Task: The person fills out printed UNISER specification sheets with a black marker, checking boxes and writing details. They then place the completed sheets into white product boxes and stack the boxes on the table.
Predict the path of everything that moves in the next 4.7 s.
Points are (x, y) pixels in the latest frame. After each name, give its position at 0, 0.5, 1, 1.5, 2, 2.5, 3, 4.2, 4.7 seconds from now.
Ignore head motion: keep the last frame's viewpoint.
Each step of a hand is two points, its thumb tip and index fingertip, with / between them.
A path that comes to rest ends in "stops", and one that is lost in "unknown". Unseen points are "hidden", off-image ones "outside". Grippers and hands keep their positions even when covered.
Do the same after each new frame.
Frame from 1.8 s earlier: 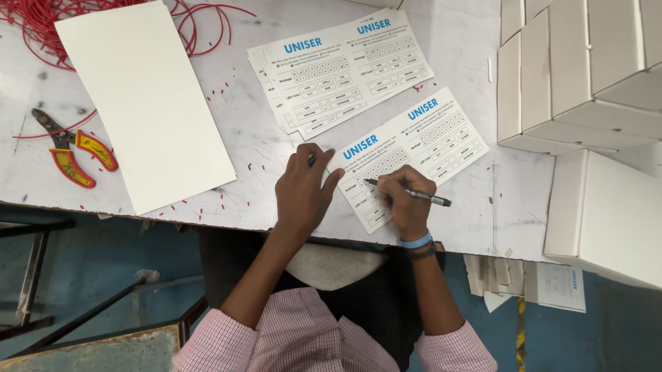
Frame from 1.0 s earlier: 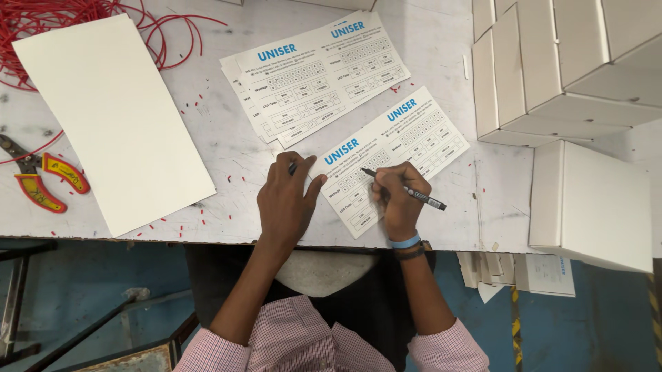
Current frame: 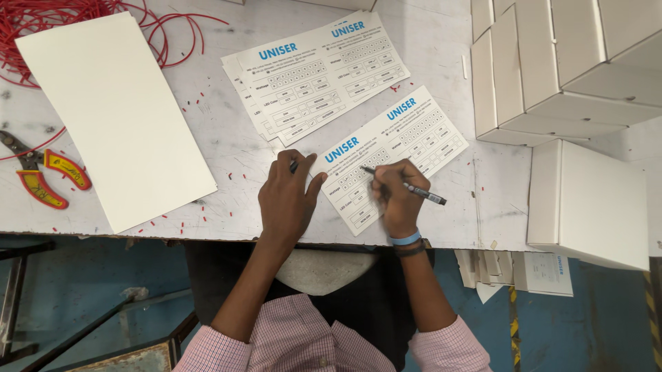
black marker: (405, 186) (429, 167) (429, 163) (426, 187) (422, 185) (438, 209) (435, 213) (467, 183) (482, 192)
black marker cap: (293, 164) (296, 160) (297, 158) (300, 160) (301, 160) (303, 163) (307, 163) (313, 158) (322, 175)
left hand: (325, 177)/(312, 156) (328, 171)/(315, 150) (329, 170)/(317, 150) (332, 171)/(319, 151) (333, 171)/(320, 152) (335, 174)/(323, 154) (339, 173)/(326, 152) (345, 169)/(333, 148) (345, 177)/(334, 161)
right hand: (382, 169)/(380, 176) (406, 155)/(407, 166) (408, 150)/(408, 159) (404, 177)/(403, 185) (400, 174)/(397, 182) (415, 192)/(413, 203) (413, 202)/(410, 208) (442, 170)/(443, 181) (463, 173)/(460, 179)

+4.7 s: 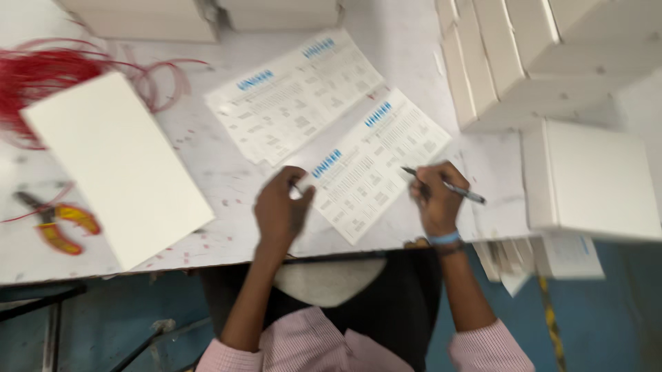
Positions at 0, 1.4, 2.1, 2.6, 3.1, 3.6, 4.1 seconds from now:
black marker: (444, 185) (397, 151) (396, 148) (432, 135) (434, 133) (432, 154) (423, 155)
black marker cap: (295, 189) hidden hidden (246, 208) stops
printed UNISER sheet: (373, 164) (335, 177) stops
left hand: (316, 189)/(304, 175) (261, 197)/(251, 178) (261, 195)/(250, 176) (265, 198)/(255, 178) stops
right hand: (424, 170)/(423, 175) (377, 145)/(381, 153) (377, 140)/(377, 148) (414, 126)/(418, 137) (414, 125)/(416, 137) (413, 143)/(415, 154) (404, 147)/(407, 157)

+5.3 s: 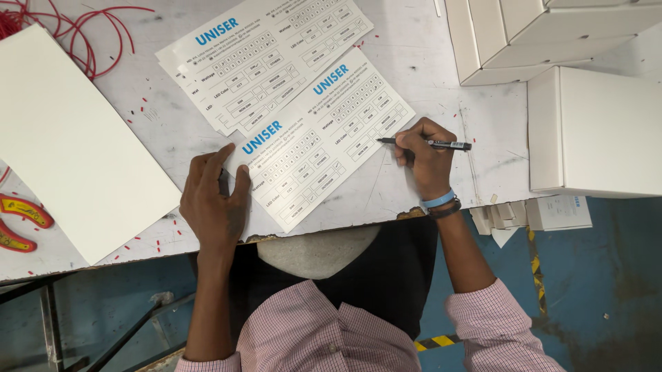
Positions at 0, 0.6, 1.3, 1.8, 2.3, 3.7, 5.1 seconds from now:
black marker: (425, 144) (451, 107) (464, 103) (471, 102) (481, 103) (351, 172) (372, 138)
black marker cap: (224, 183) (222, 181) hidden hidden hidden hidden (217, 170)
printed UNISER sheet: (321, 137) (321, 137) (321, 137) (291, 102) (269, 72) (231, 41) (231, 41)
left hand: (245, 168)/(229, 148) (243, 167)/(228, 146) (244, 167)/(229, 146) (199, 126)/(214, 158) (171, 73)/(162, 86) (265, 175)/(245, 161) (262, 170)/(242, 158)
right hand: (404, 135)/(405, 144) (430, 96)/(433, 108) (448, 86)/(447, 92) (458, 77)/(454, 81) (469, 78)/(462, 83) (321, 168)/(322, 173) (347, 133)/(350, 142)

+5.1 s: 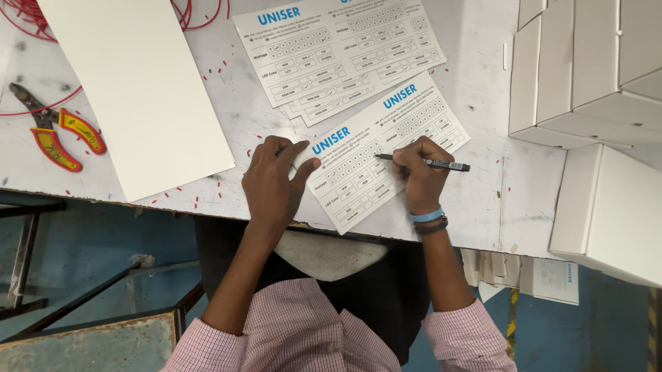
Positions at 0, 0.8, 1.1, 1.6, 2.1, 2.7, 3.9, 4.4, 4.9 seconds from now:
black marker: (423, 162) (433, 166) (418, 179) (420, 178) (422, 212) (439, 208) (476, 136) (460, 126) (486, 121)
right hand: (402, 151)/(402, 160) (412, 152)/(410, 161) (396, 169)/(395, 179) (399, 164)/(398, 175) (400, 202)/(397, 209) (420, 193)/(417, 204) (450, 125)/(451, 139) (437, 118)/(438, 128) (468, 109)/(470, 120)

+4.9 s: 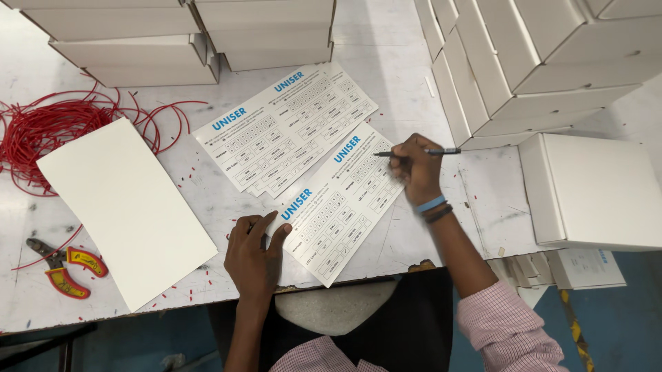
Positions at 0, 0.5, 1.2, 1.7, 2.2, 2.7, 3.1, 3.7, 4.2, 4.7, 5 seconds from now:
black marker: (418, 152) (428, 145) (433, 160) (425, 167) (431, 162) (442, 188) (439, 189) (455, 163) (453, 161) (468, 159) (445, 166)
black marker cap: (251, 226) (251, 227) (251, 228) (251, 229) (250, 226) (265, 243) (265, 244) (265, 245) (266, 242) (252, 229) (257, 221)
right hand: (400, 146)/(405, 155) (409, 140)/(414, 151) (412, 152)/(416, 161) (405, 162)/(410, 171) (409, 154)/(413, 163) (422, 182)/(425, 192) (417, 182)/(421, 194) (434, 155)/(440, 165) (431, 155)/(437, 166) (452, 143)/(449, 145) (430, 154)/(430, 151)

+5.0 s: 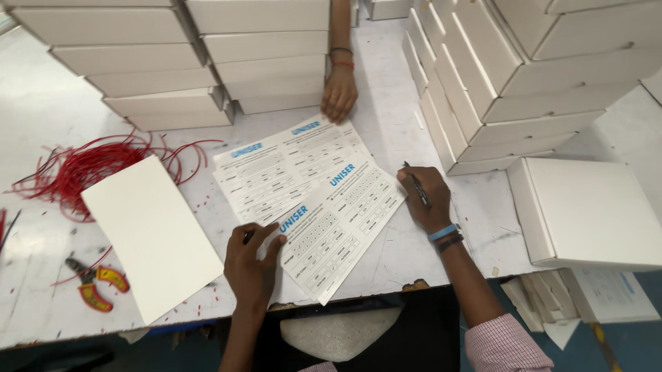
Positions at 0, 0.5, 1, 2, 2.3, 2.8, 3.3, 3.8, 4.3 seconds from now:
black marker: (418, 186) (431, 187) (432, 184) (408, 189) (408, 192) (413, 186) (415, 178) (402, 195) (355, 230)
printed UNISER sheet: (339, 223) (335, 225) (306, 164) (303, 156) stops
left hand: (284, 239)/(274, 227) (273, 230)/(259, 224) (242, 178)/(233, 189) (293, 251)/(273, 241) (294, 250)/(273, 244) (290, 238)/(276, 233) (281, 234)/(269, 222) (286, 234)/(277, 221) (287, 228)/(278, 216)
right hand: (402, 176)/(404, 174) (413, 175)/(416, 173) (414, 170)/(417, 169) (387, 183)/(393, 178) (384, 187)/(393, 179) (394, 175)/(400, 175) (398, 172)/(406, 169) (378, 178)/(378, 175) (332, 224)/(334, 230)

